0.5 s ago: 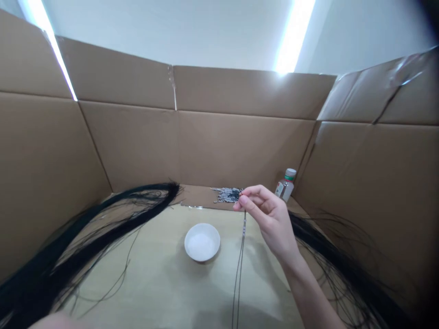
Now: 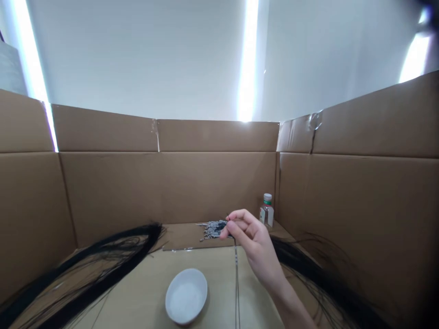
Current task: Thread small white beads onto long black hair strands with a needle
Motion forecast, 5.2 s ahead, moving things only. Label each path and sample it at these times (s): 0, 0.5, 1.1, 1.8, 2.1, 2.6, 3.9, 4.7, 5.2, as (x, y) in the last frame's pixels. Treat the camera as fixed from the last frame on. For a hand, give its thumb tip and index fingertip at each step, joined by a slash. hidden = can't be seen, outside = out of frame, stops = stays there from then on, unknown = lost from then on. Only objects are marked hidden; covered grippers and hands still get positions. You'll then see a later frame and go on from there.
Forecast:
doubled black strand with beads: (236, 260) (246, 264) (247, 273) (249, 298) (248, 299) (248, 318) (251, 323) (252, 324) (244, 314)
right hand: (228, 219)/(228, 222) (237, 221)/(236, 225) (235, 233)/(233, 239) (230, 244)/(229, 253) (226, 246)/(225, 252) (223, 259)/(223, 269) (222, 263)/(224, 276) (223, 263)/(224, 276) (222, 258)/(219, 268)

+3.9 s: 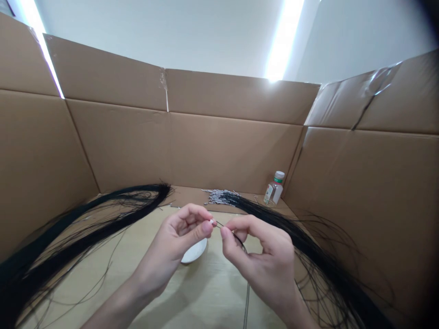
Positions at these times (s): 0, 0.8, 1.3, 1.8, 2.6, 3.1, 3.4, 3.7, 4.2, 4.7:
doubled black strand with beads: (248, 287) (249, 288) (241, 277) (231, 270) (222, 262) (213, 246) (215, 249) (227, 250) (232, 242) (228, 251)
small white bead: (213, 222) (213, 222) (215, 222) (216, 223) (212, 224) (211, 231) hidden hidden hidden hidden
left hand: (213, 223)/(209, 221) (214, 223)/(209, 222) (214, 220)/(214, 221) (214, 222)/(215, 221) (213, 224)/(212, 222) (197, 206)/(193, 213) (200, 207)/(197, 211) (202, 238)/(201, 235) (198, 236)/(194, 235) (200, 211)/(206, 205)
right hand: (225, 228)/(225, 240) (226, 228)/(225, 240) (225, 224)/(221, 232) (227, 229)/(228, 243) (211, 228)/(211, 232) (209, 228)/(208, 231) (205, 217)/(203, 222) (218, 209)/(215, 205) (224, 206)/(223, 213) (218, 213)/(214, 218)

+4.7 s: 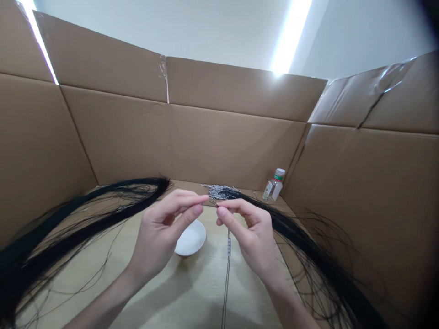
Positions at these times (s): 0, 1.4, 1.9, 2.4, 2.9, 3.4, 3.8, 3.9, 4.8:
doubled black strand with beads: (229, 246) (241, 286) (239, 284) (237, 280) (236, 277) (236, 274) (235, 272) (235, 271) (230, 267)
left hand: (202, 205)/(208, 200) (213, 214)/(217, 215) (214, 213)/(219, 216) (214, 213)/(218, 215) (214, 212)/(219, 217) (215, 213)/(221, 218) (215, 211)/(222, 213) (215, 211)/(221, 213) (215, 214)/(219, 217)
right hand: (219, 208)/(215, 213) (227, 222)/(220, 229) (224, 221)/(218, 228) (224, 220)/(216, 226) (222, 219)/(217, 226) (221, 217)/(213, 220) (220, 218)/(212, 221) (219, 218)/(213, 220) (214, 217)/(211, 221)

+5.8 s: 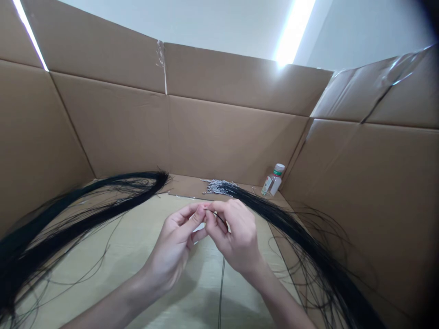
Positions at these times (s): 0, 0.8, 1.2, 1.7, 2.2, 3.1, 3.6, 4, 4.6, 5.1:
doubled black strand with beads: (224, 261) (222, 258) (224, 259) (220, 261) (220, 263) (219, 260) (222, 263) (221, 262) (215, 253) (220, 265)
left hand: (209, 206)/(213, 208) (208, 208)/(211, 208) (208, 206)/(212, 207) (205, 207)/(206, 207) (206, 208)/(208, 210) (206, 209)/(213, 207) (205, 207)/(208, 210) (200, 207)/(202, 215) (195, 209)/(193, 218) (200, 211)/(195, 221)
right hand: (209, 212)/(205, 214) (213, 213)/(208, 213) (213, 211)/(208, 214) (211, 213)/(207, 222) (211, 216)/(205, 223) (213, 214)/(211, 222) (212, 212)/(209, 218) (210, 213)/(208, 220) (210, 214)/(206, 221) (212, 217)/(208, 228)

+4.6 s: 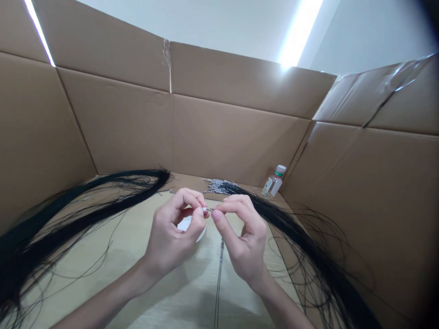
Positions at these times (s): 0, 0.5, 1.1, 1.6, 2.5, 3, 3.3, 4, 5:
doubled black strand with beads: (222, 250) (227, 261) (226, 267) (229, 273) (229, 274) (228, 275) (227, 275) (225, 275) (230, 271)
small white bead: (205, 210) (209, 213) (209, 211) (210, 213) (211, 214) (211, 214) (210, 214) (210, 214) (211, 218)
left hand: (202, 207)/(200, 216) (206, 209)/(202, 219) (211, 206)/(206, 217) (214, 208)/(207, 220) stops
right hand: (217, 213)/(213, 219) (218, 215)/(214, 225) (220, 215)/(215, 227) (219, 218)/(216, 229) stops

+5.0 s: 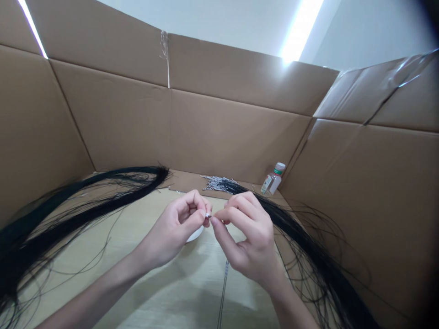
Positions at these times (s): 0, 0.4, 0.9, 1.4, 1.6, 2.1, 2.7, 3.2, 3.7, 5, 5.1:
doubled black strand with beads: (227, 268) (225, 269) (219, 267) (216, 267) (217, 265) (220, 267) (213, 262) (214, 263) (215, 256) (204, 238) (204, 238)
small white bead: (208, 215) (207, 214) (205, 213) (207, 210) (210, 207) (212, 210) (211, 212) (211, 211) (206, 213) (205, 224) (205, 225)
left hand: (212, 207)/(203, 219) (210, 207)/(202, 218) (203, 208)/(199, 218) (206, 205)/(201, 213) (207, 205)/(205, 204) (212, 210)/(211, 206) (204, 212)/(198, 197) (202, 208)/(192, 197) (199, 213)/(194, 200) (186, 185)/(171, 177) (189, 188)/(177, 180)
right hand: (219, 216)/(214, 229) (216, 217)/(217, 231) (218, 217)/(212, 227) (218, 216)/(213, 226) (218, 214)/(215, 224) (219, 213)/(217, 226) (209, 217)/(215, 212) (206, 215)/(210, 211) (206, 215)/(206, 222) (198, 212)/(195, 202) (199, 210)/(197, 197)

